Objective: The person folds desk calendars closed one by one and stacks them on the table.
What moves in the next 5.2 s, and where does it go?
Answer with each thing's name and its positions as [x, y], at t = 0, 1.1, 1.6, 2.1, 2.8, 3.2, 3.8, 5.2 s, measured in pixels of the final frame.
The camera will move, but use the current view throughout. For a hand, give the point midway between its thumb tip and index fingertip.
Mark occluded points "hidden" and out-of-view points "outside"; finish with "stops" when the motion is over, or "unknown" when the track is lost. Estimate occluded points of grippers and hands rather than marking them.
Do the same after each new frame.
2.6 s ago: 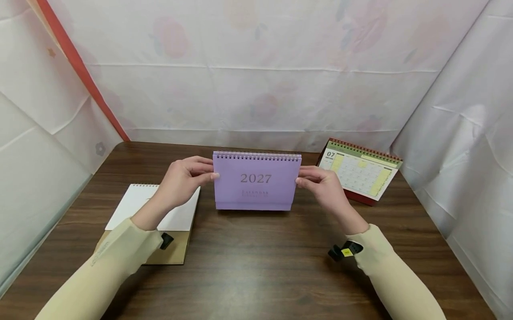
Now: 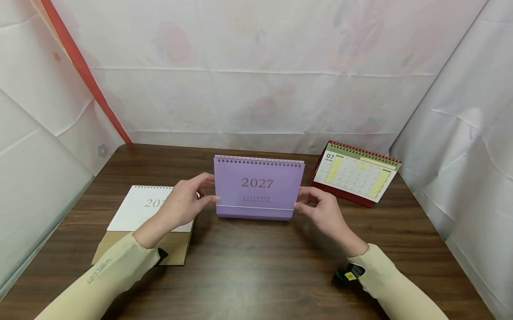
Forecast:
purple desk calendar: [257, 188] [256, 208] [254, 219] stops
left hand: [211, 192] [214, 200] [214, 213] [213, 215] [214, 217] [222, 235] [222, 248] [217, 214]
right hand: [289, 201] [285, 210] [282, 217] [281, 217] [282, 222] [274, 237] [273, 246] [278, 234]

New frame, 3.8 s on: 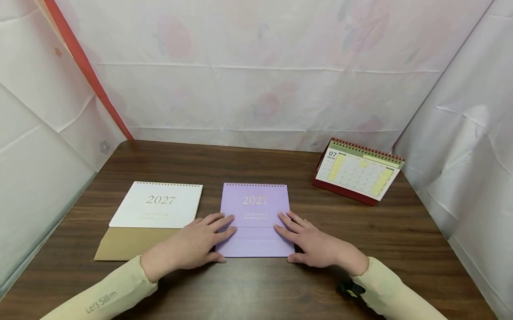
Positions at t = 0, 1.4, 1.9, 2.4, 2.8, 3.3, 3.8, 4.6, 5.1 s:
purple desk calendar: [256, 219] [256, 219] [252, 218] [248, 217] [233, 217] [202, 218] [176, 215] [153, 218] [151, 218]
left hand: [224, 245] [218, 211] [216, 207] [211, 206] [195, 206] [169, 203] [140, 201] [115, 198] [115, 199]
right hand: [274, 244] [279, 231] [283, 223] [282, 216] [267, 214] [237, 217] [209, 214] [184, 213] [183, 214]

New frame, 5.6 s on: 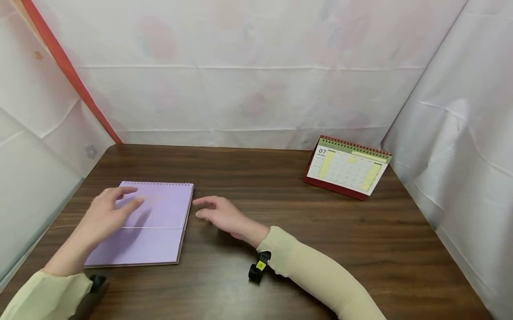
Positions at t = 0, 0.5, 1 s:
left hand: [132, 195] [205, 184] [257, 160]
right hand: [187, 210] [229, 192] [300, 172]

